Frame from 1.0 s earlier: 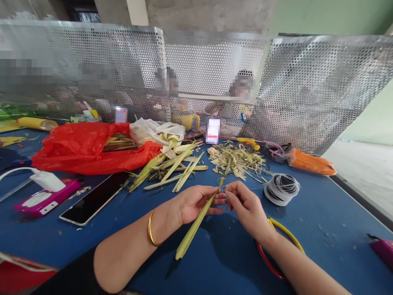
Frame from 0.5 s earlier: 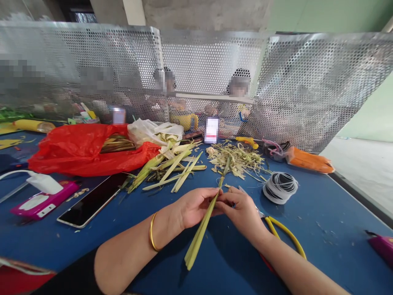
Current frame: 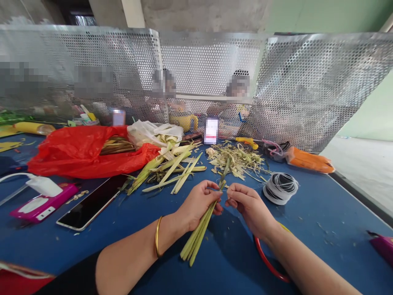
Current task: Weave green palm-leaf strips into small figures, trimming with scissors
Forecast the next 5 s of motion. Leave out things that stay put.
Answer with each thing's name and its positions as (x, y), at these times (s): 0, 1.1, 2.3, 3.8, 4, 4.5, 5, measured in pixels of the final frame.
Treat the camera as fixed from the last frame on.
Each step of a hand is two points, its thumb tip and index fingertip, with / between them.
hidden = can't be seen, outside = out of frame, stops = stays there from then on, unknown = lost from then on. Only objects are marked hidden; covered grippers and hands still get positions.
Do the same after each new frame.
bundle of green palm-leaf strips: (208, 215) (209, 210) (211, 221) (211, 225) (210, 223) stops
left hand: (223, 192)/(219, 189) (219, 186)/(220, 193) (222, 194)/(220, 198) (225, 202)/(223, 208) (226, 200)/(223, 207) stops
right hand: (227, 193)/(232, 201) (221, 195)/(223, 203) (222, 199)/(223, 207) (229, 187)/(229, 193) (226, 194)/(225, 196) (226, 198)/(228, 204) (225, 197)/(224, 202)

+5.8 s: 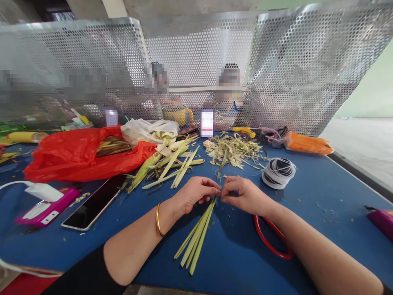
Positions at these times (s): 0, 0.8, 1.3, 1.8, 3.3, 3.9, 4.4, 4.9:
bundle of green palm-leaf strips: (209, 211) (206, 208) (208, 206) (208, 205) (209, 199) (214, 204) (212, 207) (211, 207)
left hand: (222, 192)/(219, 191) (222, 192)/(219, 191) (214, 188)/(220, 189) (215, 185)/(220, 188) (211, 183)/(212, 188) (217, 177)/(215, 181) (217, 179)/(214, 183) (217, 182)/(214, 185)
right hand: (222, 199)/(222, 203) (220, 196)/(219, 195) (223, 194)/(222, 193) (221, 190)/(219, 182) (227, 180)/(228, 182) (222, 179)/(225, 186) (221, 180)/(227, 188) (221, 183)/(226, 189)

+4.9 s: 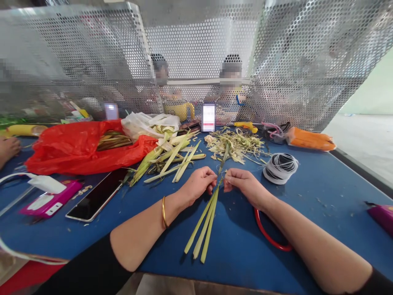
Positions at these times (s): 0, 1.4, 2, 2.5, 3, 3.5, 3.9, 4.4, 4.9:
bundle of green palm-leaf strips: (213, 201) (214, 210) (214, 211) (214, 209) stops
left hand: (219, 176)/(216, 180) (226, 189)/(226, 193) (228, 192)/(227, 194) (226, 183)/(223, 190) (224, 184)/(225, 190) (225, 184)/(225, 190) (225, 184)/(222, 186) stops

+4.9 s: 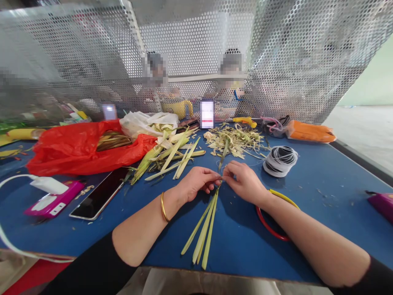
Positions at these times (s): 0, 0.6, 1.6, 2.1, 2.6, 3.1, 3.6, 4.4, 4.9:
bundle of green palm-leaf strips: (213, 202) (213, 202) (213, 203) (213, 196) (213, 193) (210, 188) (212, 190) stops
left hand: (224, 176)/(220, 180) (220, 182)/(219, 180) (212, 180)/(216, 180) (217, 176)/(223, 178) (218, 175)/(222, 176) (210, 169)/(210, 173) (216, 166)/(214, 170) (218, 167)/(216, 170) (226, 169)/(225, 170)
right hand: (225, 176)/(227, 181) (223, 183)/(226, 187) (224, 185)/(214, 179) (224, 180)/(218, 181) (223, 176)/(225, 180) (225, 174)/(228, 178) (221, 174)/(227, 180) (221, 174)/(226, 181) (224, 169)/(226, 175)

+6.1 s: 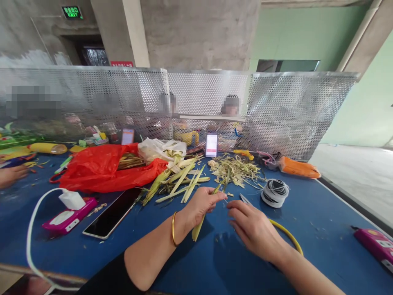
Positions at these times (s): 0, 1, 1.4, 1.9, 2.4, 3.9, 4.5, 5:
bundle of green palm-leaf strips: (208, 202) (204, 168) (198, 160) (204, 166) (206, 169) (241, 185) (243, 164) (238, 166)
red-and-yellow-handled scissors: (266, 225) (256, 196) (231, 182) (236, 184) (237, 183) (234, 209) stops
left hand: (230, 195)/(223, 199) (217, 165)/(215, 170) (205, 156)/(203, 162) (208, 163)/(207, 170) (211, 167)/(210, 173) unknown
right hand: (234, 220)/(228, 221) (256, 193)/(242, 192) (233, 170)/(219, 181) (240, 170)/(221, 180) (238, 170)/(224, 180) (234, 181)/(227, 179) (239, 170)/(241, 175) (242, 165)/(244, 170)

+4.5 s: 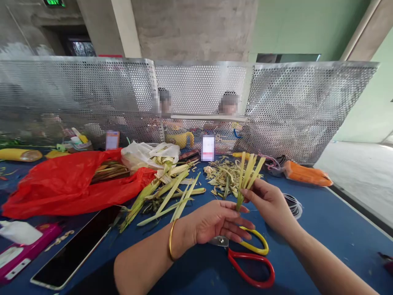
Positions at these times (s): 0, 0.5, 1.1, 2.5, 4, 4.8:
bundle of green palm-leaf strips: (246, 180) (239, 181) (240, 184) (223, 199) (231, 195) (231, 197)
left hand: (246, 217)/(249, 216) (235, 199)/(241, 210) (232, 194)/(239, 207) unknown
right hand: (241, 189)/(244, 194) (245, 183)/(247, 187) (245, 184)/(247, 188) (226, 220)/(220, 220) (235, 197)/(231, 199) (238, 195)/(233, 193)

